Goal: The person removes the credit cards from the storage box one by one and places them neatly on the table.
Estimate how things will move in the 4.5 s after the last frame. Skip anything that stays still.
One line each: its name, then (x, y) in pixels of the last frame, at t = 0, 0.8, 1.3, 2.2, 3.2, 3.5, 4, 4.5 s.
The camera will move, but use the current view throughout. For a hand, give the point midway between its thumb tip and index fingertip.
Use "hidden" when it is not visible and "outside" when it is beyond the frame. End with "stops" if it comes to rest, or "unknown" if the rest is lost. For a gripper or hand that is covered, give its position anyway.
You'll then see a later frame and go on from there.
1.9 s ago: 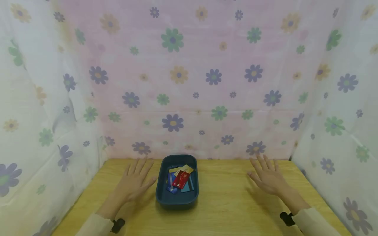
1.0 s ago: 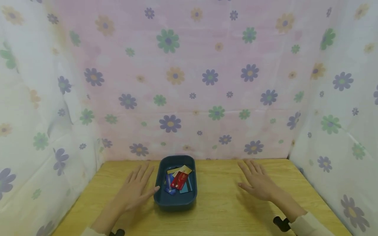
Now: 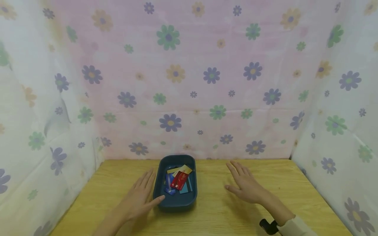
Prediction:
left hand: (155, 183) (159, 187) (161, 187) (163, 187) stops
right hand: (222, 173) (210, 177) (201, 176) (181, 177) (173, 180) (176, 181) (173, 181) (171, 180)

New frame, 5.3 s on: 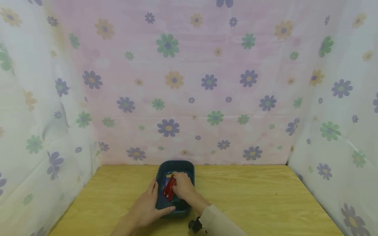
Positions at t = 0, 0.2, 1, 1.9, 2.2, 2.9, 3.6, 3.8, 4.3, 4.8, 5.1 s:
red VIP card: (170, 188) (171, 188) (175, 189) (181, 185) (185, 182) (193, 178) (199, 178) (202, 177) (207, 175) (210, 173) (211, 173)
right hand: (168, 182) (169, 182) (173, 184) (180, 179) (184, 177) (191, 174) (198, 174) (201, 173) (206, 171) (209, 171) (211, 171)

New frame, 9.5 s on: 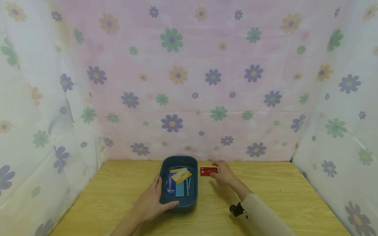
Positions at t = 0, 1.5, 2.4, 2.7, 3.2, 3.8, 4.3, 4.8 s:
pale gold VIP card: (182, 176) (182, 176) (182, 176) (180, 176) (178, 175) (177, 176) (176, 177) (174, 180)
right hand: (207, 169) (197, 176) (179, 174) (174, 173) (174, 172) (177, 174) (175, 176) (176, 173)

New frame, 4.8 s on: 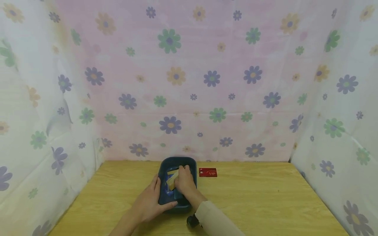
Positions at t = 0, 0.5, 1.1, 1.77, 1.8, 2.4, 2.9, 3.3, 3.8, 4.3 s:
pale gold VIP card: (173, 181) (172, 181) (170, 179) (171, 176) (171, 176) (181, 175) (193, 173) (200, 172) (210, 170) (219, 169)
right hand: (174, 173) (173, 176) (172, 174) (172, 170) (173, 170) (182, 170) (194, 168) (202, 168) (211, 166) (220, 165)

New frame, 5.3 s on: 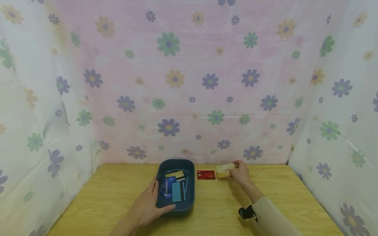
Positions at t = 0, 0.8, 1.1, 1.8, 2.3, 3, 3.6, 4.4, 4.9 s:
right hand: (228, 168) (229, 171) (228, 172) (227, 172) (227, 172) (226, 172) (227, 173) (227, 175) (221, 179)

